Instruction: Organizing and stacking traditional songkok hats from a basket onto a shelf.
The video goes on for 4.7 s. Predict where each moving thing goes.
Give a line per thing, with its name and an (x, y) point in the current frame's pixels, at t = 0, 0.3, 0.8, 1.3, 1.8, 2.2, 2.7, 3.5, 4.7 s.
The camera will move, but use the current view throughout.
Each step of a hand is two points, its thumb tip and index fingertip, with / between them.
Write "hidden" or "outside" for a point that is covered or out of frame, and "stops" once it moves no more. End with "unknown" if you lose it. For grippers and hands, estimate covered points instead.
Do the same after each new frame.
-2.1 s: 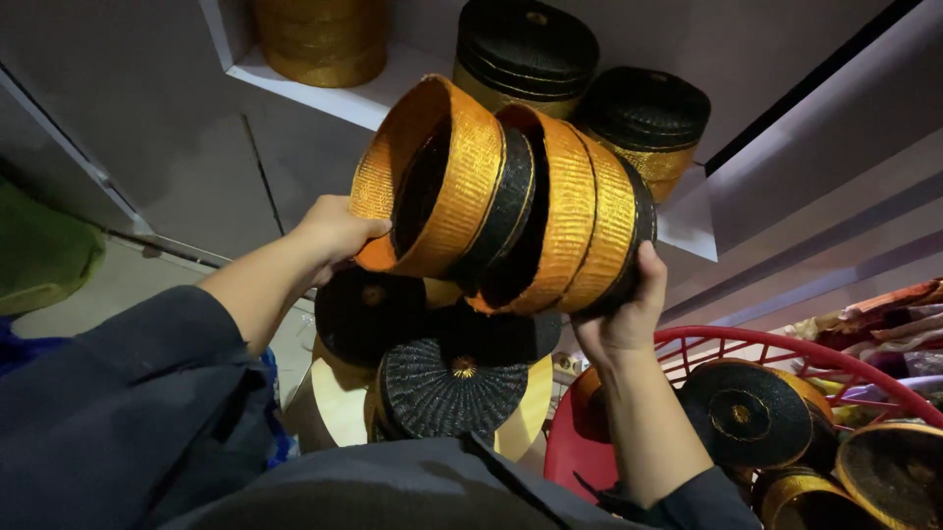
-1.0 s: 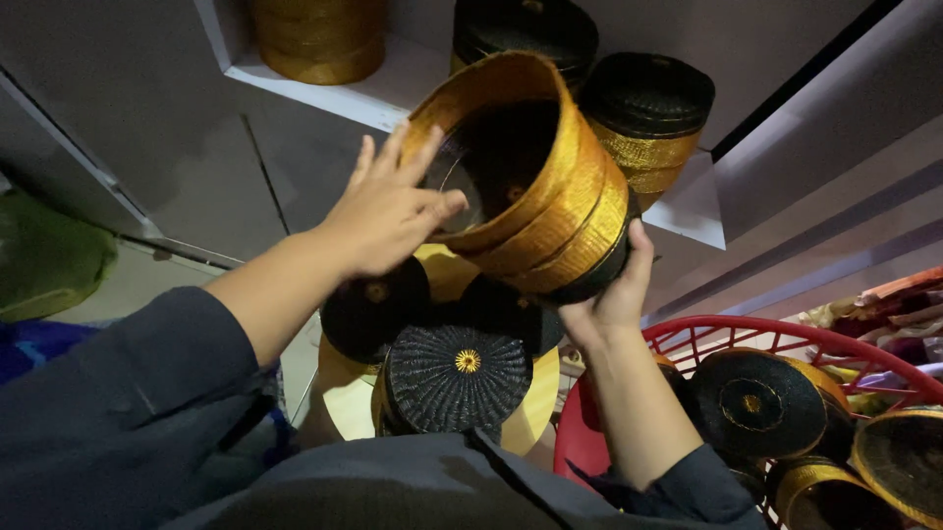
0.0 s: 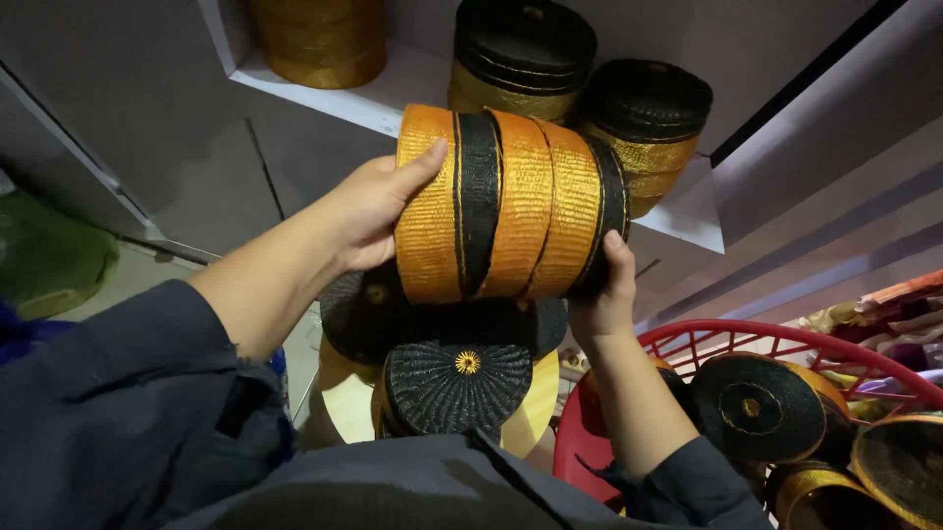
stack of gold and black songkok hats: (553, 209) (533, 215) (536, 218) (558, 210) (551, 213) (529, 213) (513, 217) (279, 183) (280, 188)
gold and black songkok hat: (445, 203) (440, 211) (445, 217) (444, 213) (446, 213) (442, 212) (432, 221) hidden hidden
orange-gold and black songkok hat: (457, 383) (457, 383) (457, 383) (457, 383) (457, 383) (457, 383) (457, 383) (457, 383) (383, 375)
left hand: (436, 142)/(472, 162) (469, 170)/(499, 190) (483, 189)/(508, 194) (461, 172)/(487, 190) (458, 189)/(490, 208) (468, 188)/(501, 204) (481, 199)/(500, 186) (254, 171)/(267, 161) (250, 174)/(269, 165)
right hand: (615, 234)/(575, 209) (598, 234)/(562, 205) (603, 230)/(565, 205) (623, 226)/(583, 200) (617, 230)/(580, 203) (606, 229)/(564, 206) (585, 230)/(562, 199) (448, 316)/(472, 255) (447, 450)/(402, 336)

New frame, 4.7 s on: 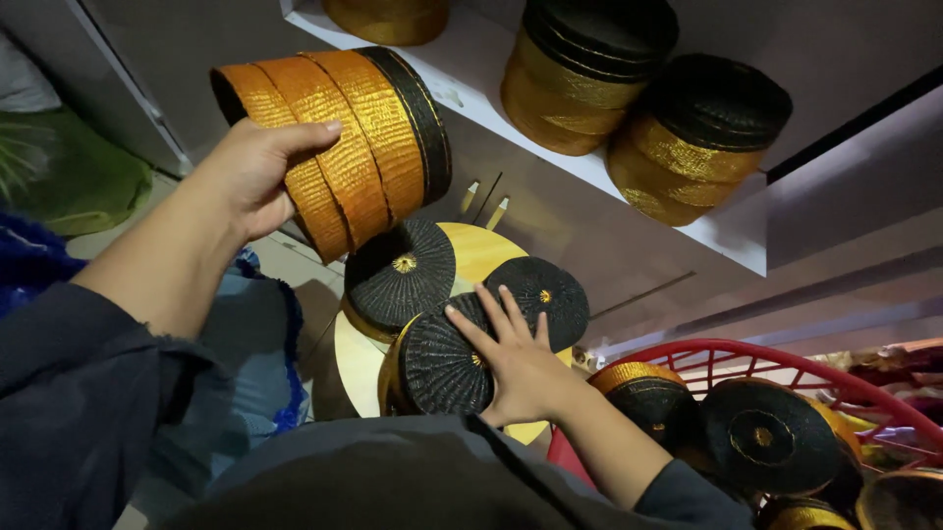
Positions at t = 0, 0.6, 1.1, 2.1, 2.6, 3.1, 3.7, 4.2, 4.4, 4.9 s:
stack of gold and black songkok hats: (357, 141) (385, 155) (395, 159) (400, 139) (392, 137) (386, 138) (375, 131) (368, 117) stops
orange-gold and black songkok hat: (454, 362) (471, 345) (466, 348) (684, 240) (708, 243) (645, 228) (646, 227) (647, 222) (641, 217) (602, 193)
left hand: (332, 123)/(349, 116) (361, 131)/(376, 122) (369, 139)/(385, 127) (366, 111)/(386, 104) (355, 113)/(376, 103) (349, 110)/(366, 105) (339, 107)/(359, 97) (329, 100)/(353, 90) (325, 107)/(356, 87) (315, 121)/(354, 95)
right hand: (475, 433)/(449, 311) (484, 411)/(466, 309) (474, 421)/(474, 320) (686, 256)/(641, 217) (725, 233)/(662, 190) (726, 246)/(670, 197) (602, 289)/(668, 197) (657, 260)/(694, 196) (680, 240)/(652, 204) (657, 209)/(600, 180)

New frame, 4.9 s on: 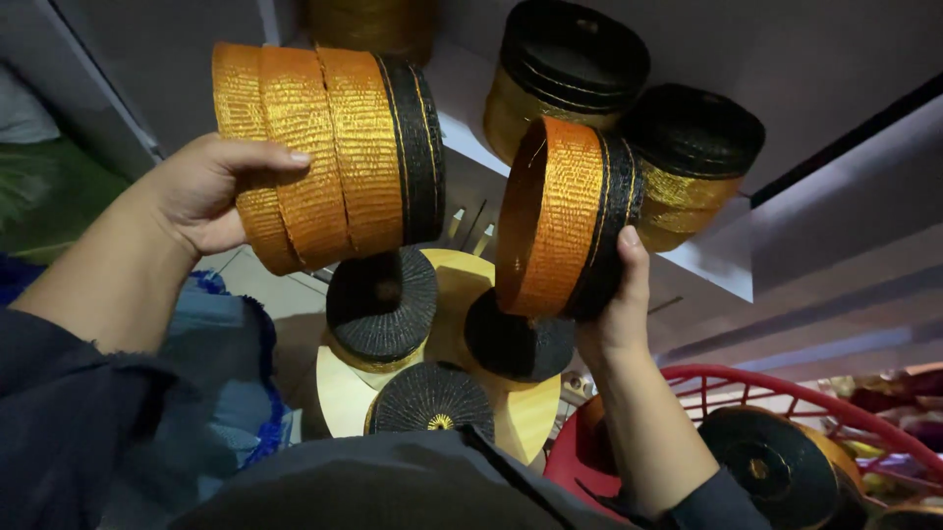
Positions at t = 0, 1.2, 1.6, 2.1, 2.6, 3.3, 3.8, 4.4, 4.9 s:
stack of gold and black songkok hats: (351, 155) (407, 176) (408, 179) (416, 179) (419, 182) (418, 176) (390, 151) (422, 171) (421, 171)
orange-gold and black songkok hat: (567, 218) (541, 183) (540, 181) (542, 185) (541, 189) (539, 186) (595, 181) (550, 175) (544, 175)
left hand: (302, 156)/(341, 132) (356, 180)/(389, 156) (364, 188)/(397, 164) (379, 182)/(405, 159) (386, 186)/(412, 167) (388, 182)/(412, 164) (338, 152)/(375, 126) (378, 168)/(408, 147) (381, 167)/(412, 145)
right hand: (631, 232)/(579, 205) (593, 170)/(543, 164) (595, 166)/(545, 158) (598, 168)/(549, 158) (596, 172)/(549, 161) (594, 166)/(542, 158) (673, 170)/(625, 151) (606, 160)/(556, 148) (602, 157)/(547, 147)

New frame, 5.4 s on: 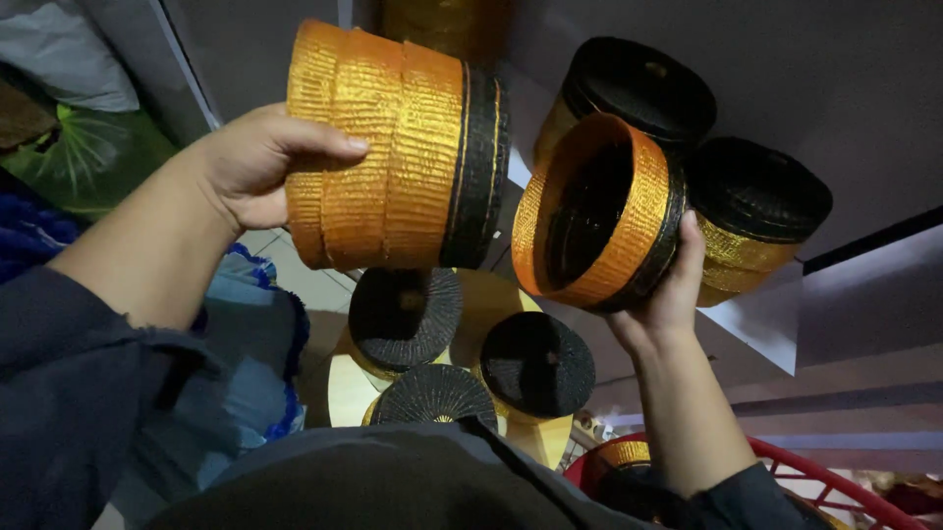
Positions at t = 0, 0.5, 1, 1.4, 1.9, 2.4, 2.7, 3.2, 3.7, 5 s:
stack of gold and black songkok hats: (410, 155) (405, 157) (393, 174) (420, 176) (414, 117) (396, 140) (447, 223) (426, 247) (420, 286) (517, 221)
orange-gold and black songkok hat: (600, 213) (592, 211) (627, 164) (612, 215) (489, 311) (656, 179) (653, 137) (547, 181) (503, 190) (342, 113)
left hand: (358, 149)/(396, 126) (353, 140)/(390, 126) (378, 136)/(390, 124) (387, 125)/(405, 118) (348, 52)/(378, 45) (386, 105)/(390, 90) (440, 187)/(404, 133) (426, 138)/(459, 179) (451, 174)/(463, 179) (388, 155)/(409, 155)
right hand: (696, 212)/(630, 183) (683, 209)/(623, 181) (741, 179)/(667, 129) (695, 216)/(648, 182) (500, 320)/(530, 265) (764, 205)/(709, 142) (796, 149)/(702, 111) (664, 164)/(587, 150) (638, 189)/(561, 178) (583, 222)/(544, 217)

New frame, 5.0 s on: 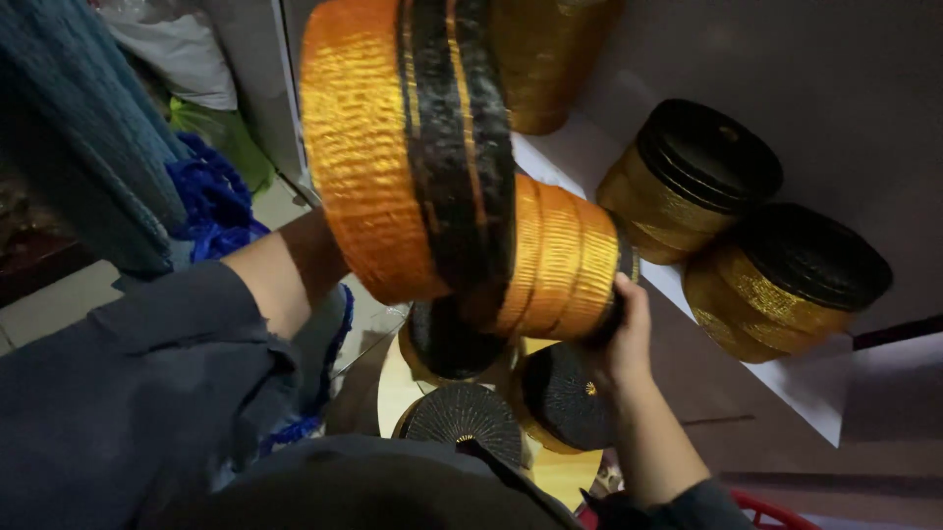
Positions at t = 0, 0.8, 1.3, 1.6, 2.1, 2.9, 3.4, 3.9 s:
stack of gold and black songkok hats: (557, 265) (651, 220) (674, 199) (677, 196) (640, 188) (611, 189) (595, 198) (579, 192)
orange-gold and black songkok hat: (410, 140) (367, 160) (397, 151) (416, 157) (449, 173) (462, 167) (463, 164) (450, 165)
left hand: (444, 184)/(464, 187) (370, 273)/(387, 271) (393, 200)/(412, 205) (402, 203)/(419, 209) (402, 231)/(411, 220) (427, 222)/(429, 208) (435, 212)/(447, 205) (459, 186)/(410, 115)
right hand: (624, 277)/(584, 265) (733, 266)/(695, 223) (752, 257)/(724, 210) (758, 254)/(720, 204) (724, 253)/(685, 209) (689, 246)/(646, 204) (675, 247)/(635, 202) (658, 242)/(609, 199)

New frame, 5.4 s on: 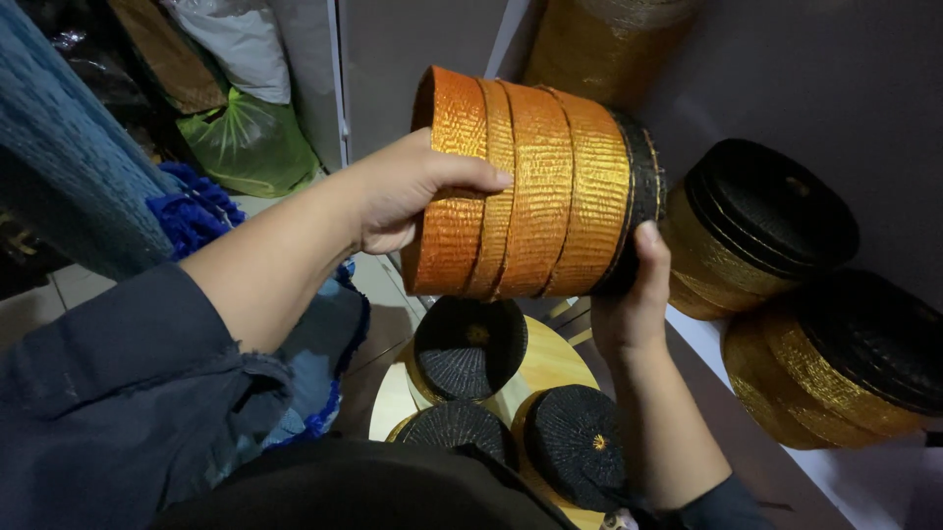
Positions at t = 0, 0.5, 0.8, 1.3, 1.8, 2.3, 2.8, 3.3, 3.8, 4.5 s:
stack of gold and black songkok hats: (560, 194) (559, 193) (558, 189) (529, 175) (548, 205) (534, 209) (540, 206) (584, 209) (579, 206) (576, 208)
orange-gold and black songkok hat: (448, 180) (450, 175) (434, 179) (421, 167) (449, 168) (420, 211) (434, 184) (436, 173) (452, 173) (442, 182)
left hand: (503, 178)/(523, 151) (495, 215)/(524, 175) (471, 85)/(522, 129) (463, 155)/(488, 153) (454, 280)/(471, 217) (405, 85)/(494, 141) (475, 192)/(484, 170) (474, 196)/(490, 166) (482, 205)/(503, 170) (489, 193)/(500, 163)
right hand: (644, 230)/(607, 196) (648, 214)/(595, 198) (626, 263)/(649, 174) (631, 240)/(614, 180) (682, 182)/(584, 195) (640, 221)/(587, 198) (668, 210)/(593, 194) (684, 223)/(633, 200) (684, 228)/(641, 196) (677, 232)/(632, 202)

